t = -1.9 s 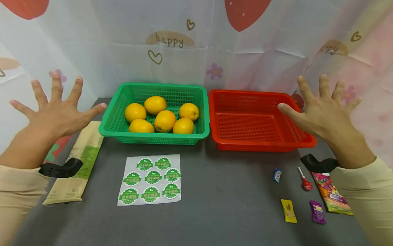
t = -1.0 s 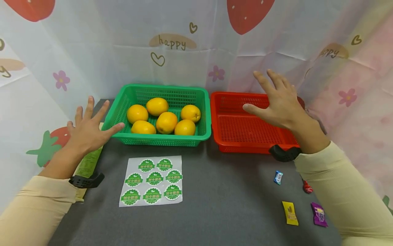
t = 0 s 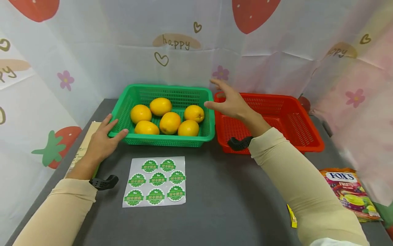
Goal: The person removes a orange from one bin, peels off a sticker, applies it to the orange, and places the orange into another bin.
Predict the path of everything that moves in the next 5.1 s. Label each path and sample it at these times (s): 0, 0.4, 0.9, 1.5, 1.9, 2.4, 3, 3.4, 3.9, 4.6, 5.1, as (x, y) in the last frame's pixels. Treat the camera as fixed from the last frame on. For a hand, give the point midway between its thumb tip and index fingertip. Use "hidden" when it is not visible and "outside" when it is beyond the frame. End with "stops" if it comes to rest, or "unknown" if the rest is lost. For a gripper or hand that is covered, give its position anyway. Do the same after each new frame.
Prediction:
orange: (189, 129) (189, 129) (189, 129) (183, 131) (183, 125) (200, 119) (229, 165) (228, 173) stops
right hand: (203, 94) (187, 109) (183, 124) (181, 130) (179, 125) (195, 118) (225, 160) (224, 167) stops

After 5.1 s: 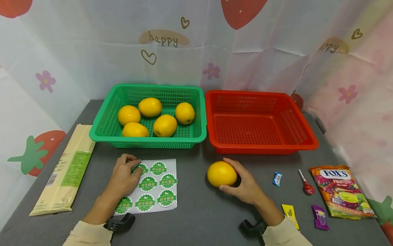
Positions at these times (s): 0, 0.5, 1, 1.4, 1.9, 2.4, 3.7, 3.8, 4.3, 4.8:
round green and white sticker: (141, 169) (140, 168) (141, 169) (141, 169) (140, 169) (141, 169) (143, 160) (161, 165) (219, 175) (220, 175)
left hand: (143, 161) (143, 160) (143, 163) (145, 161) (143, 163) (142, 164) (145, 154) (160, 157) (216, 166) (218, 167)

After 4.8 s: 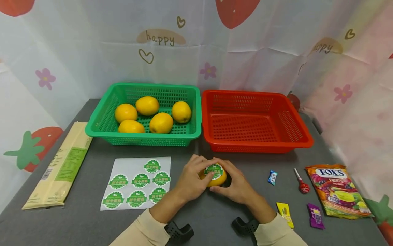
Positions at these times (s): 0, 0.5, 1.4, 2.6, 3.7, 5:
orange: (213, 175) (212, 174) (212, 174) (229, 156) (279, 138) (274, 137)
round green and white sticker: (214, 172) (213, 170) (212, 170) (229, 152) (283, 134) (281, 134)
left hand: (213, 163) (215, 170) (210, 162) (226, 152) (266, 133) (106, 112)
right hand: (208, 170) (208, 170) (214, 163) (291, 136) stops

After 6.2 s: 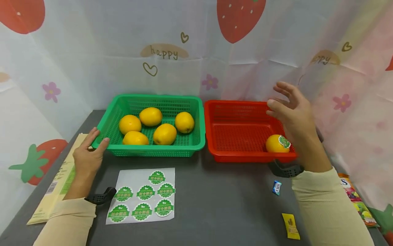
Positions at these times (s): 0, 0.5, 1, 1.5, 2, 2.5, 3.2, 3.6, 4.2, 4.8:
orange: (184, 122) (184, 122) (184, 122) (179, 125) (177, 125) (179, 120) (208, 181) (206, 181) (203, 181) (203, 181)
left hand: (107, 133) (107, 133) (107, 134) (107, 134) (107, 134) (106, 134) (106, 133) (124, 149) (154, 164) (156, 170)
right hand: (264, 94) (189, 91) (173, 104) (171, 117) (171, 123) (176, 118) (203, 176) stops

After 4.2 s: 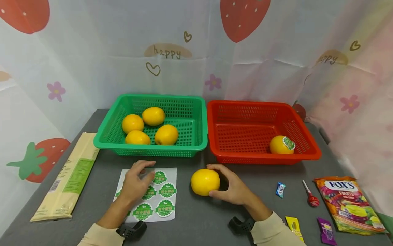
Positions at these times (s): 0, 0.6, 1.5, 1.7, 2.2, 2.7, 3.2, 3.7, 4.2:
round green and white sticker: (159, 178) (159, 178) (181, 173) (195, 175) (206, 178) stops
left hand: (156, 164) (158, 170) (175, 164) (189, 164) (200, 168) (207, 174) (203, 167) (199, 168) (198, 168)
right hand: (205, 176) (205, 176) (204, 178) (204, 178) (203, 178) (203, 177) (205, 172) (214, 169) (283, 142)

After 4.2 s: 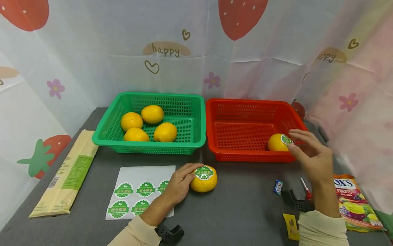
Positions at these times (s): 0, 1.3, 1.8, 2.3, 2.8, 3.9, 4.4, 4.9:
orange: (203, 179) (243, 128) (257, 142) (259, 145) (257, 135) stops
round green and white sticker: (204, 173) (242, 122) (258, 137) (261, 142) hidden hidden hidden hidden
left hand: (196, 166) (238, 127) (253, 139) (252, 140) (212, 117) (111, 132) stops
right hand: (281, 140) (292, 145) (293, 144) (293, 144) (292, 144) (293, 144) (297, 125) (234, 95)

